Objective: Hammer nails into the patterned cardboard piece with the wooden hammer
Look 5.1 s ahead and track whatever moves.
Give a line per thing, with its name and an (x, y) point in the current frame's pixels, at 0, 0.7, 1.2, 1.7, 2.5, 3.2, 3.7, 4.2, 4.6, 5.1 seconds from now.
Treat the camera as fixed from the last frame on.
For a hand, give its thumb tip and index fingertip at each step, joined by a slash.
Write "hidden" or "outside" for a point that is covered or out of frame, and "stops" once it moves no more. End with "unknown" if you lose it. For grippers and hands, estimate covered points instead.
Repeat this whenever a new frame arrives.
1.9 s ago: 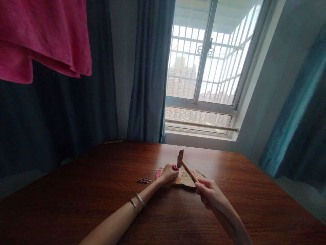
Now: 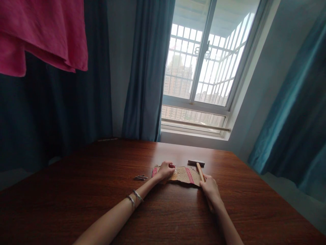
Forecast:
metal nail: hidden hidden hidden hidden hidden (143, 175) (150, 165) (175, 172) (180, 179) (182, 168)
metal nail: hidden hidden hidden hidden hidden hidden (131, 191) (121, 197) (110, 194) (110, 194)
left hand: (174, 169)/(175, 169) (174, 169)/(175, 169) (172, 166)/(173, 159) (138, 175)/(139, 176) (136, 177)/(138, 177) (142, 176)/(142, 177) (151, 163)/(150, 164) (176, 172)/(176, 174) (181, 176)/(182, 178) (165, 164)/(168, 158)
right hand: (203, 182)/(200, 175) (203, 182)/(203, 177) (204, 177)/(204, 173) (202, 178)/(200, 174) (201, 179)/(199, 175) (201, 179)/(199, 176) (201, 178)/(197, 175) (183, 179)/(180, 176) (182, 180)/(179, 179) (183, 167)/(181, 166)

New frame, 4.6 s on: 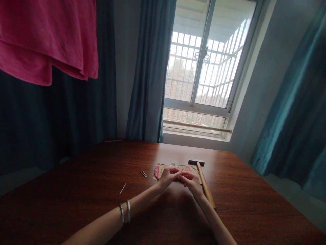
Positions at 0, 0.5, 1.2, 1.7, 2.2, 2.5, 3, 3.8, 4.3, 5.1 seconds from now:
wooden-handled hammer: (202, 178) (202, 178) (202, 178) (202, 178) (202, 178) (202, 178) (202, 176) (194, 169) stops
metal nail: (180, 175) (182, 166) (178, 166) stops
left hand: (181, 172)/(182, 174) (166, 162)/(169, 157) (173, 166)/(175, 158) (175, 166)/(177, 161) (178, 166)/(178, 165) stops
right hand: (182, 176)/(179, 175) (183, 164)/(182, 164) (179, 164)/(177, 163) (178, 166)/(176, 165) (178, 167)/(177, 168) (179, 167)/(177, 167) (202, 175)/(203, 176) (192, 167)/(191, 170) stops

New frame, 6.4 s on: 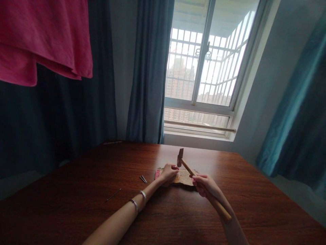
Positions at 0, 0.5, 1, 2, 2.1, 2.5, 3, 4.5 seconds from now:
wooden-handled hammer: (196, 179) (200, 177) (207, 181) (206, 182) stops
metal nail: (113, 195) (113, 195) (113, 195) (113, 195) (113, 195) (113, 195) hidden (176, 181)
left hand: (178, 171)/(179, 171) (178, 171)/(179, 171) (178, 171)/(179, 170) (178, 171)/(179, 170) (178, 171)/(179, 170) (180, 172)/(179, 159) (142, 169)/(140, 169) (155, 182)/(155, 184)
right hand: (194, 176)/(194, 180) (198, 176)/(199, 180) (204, 182)/(204, 183) (205, 184)/(205, 183) (205, 184)/(205, 183) (204, 183)/(206, 185) (204, 178)/(205, 173) (178, 182)/(177, 184)

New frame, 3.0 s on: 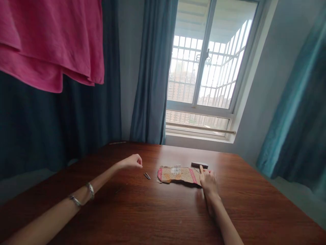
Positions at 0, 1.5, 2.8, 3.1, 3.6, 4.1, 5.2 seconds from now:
metal nail: hidden (177, 178) (182, 168) stops
left hand: (146, 166)/(144, 166) (158, 177)/(158, 179) (166, 174)/(169, 171) (166, 174)/(168, 172) (175, 168)/(175, 163) (181, 168)/(181, 168) (180, 168)/(181, 168)
right hand: (203, 175)/(204, 171) (179, 177)/(178, 179) (183, 165)/(182, 166) (182, 167)/(181, 167) (182, 169)/(180, 170) (182, 169)/(180, 170) (203, 180)/(205, 179)

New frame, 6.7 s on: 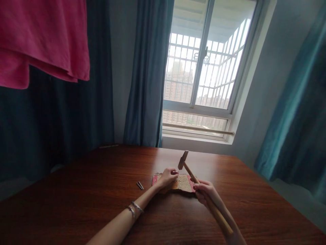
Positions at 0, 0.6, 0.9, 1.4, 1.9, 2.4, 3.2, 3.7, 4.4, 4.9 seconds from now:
wooden-handled hammer: (197, 182) (197, 183) (198, 183) (197, 185) (197, 185) (197, 185) (198, 185) (198, 185) (198, 184) (205, 185)
right hand: (195, 185)/(192, 183) (196, 183)/(195, 185) (196, 184)/(195, 185) (195, 185)/(195, 186) (195, 186)/(194, 185) (195, 187)/(194, 185) (195, 188)/(195, 186) (195, 188)/(193, 185) (197, 186)/(197, 186) (203, 188)/(201, 185)

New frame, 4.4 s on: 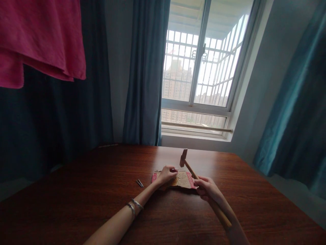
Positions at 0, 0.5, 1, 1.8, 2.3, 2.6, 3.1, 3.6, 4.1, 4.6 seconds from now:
wooden-handled hammer: (197, 180) (204, 181) (203, 183) stops
metal nail: (141, 182) (141, 182) (141, 182) (141, 182) (141, 182) (141, 182) (140, 185) (139, 182) (150, 174) (176, 182)
left hand: (177, 173)/(177, 174) (177, 174)/(178, 173) (176, 173)/(178, 173) (177, 174)/(178, 173) (169, 164)/(169, 164) (146, 179)/(143, 180) (139, 184)/(136, 182) (138, 183)/(135, 185) (150, 174)/(148, 176) unknown
right hand: (196, 182)/(196, 183) (202, 184)/(200, 182) (202, 186)/(200, 182) (203, 186)/(203, 185) (203, 184)/(204, 183) (203, 185)/(204, 184) (204, 186)/(204, 183) (204, 186)/(203, 183) (200, 177)/(198, 174) (179, 185)/(177, 182)

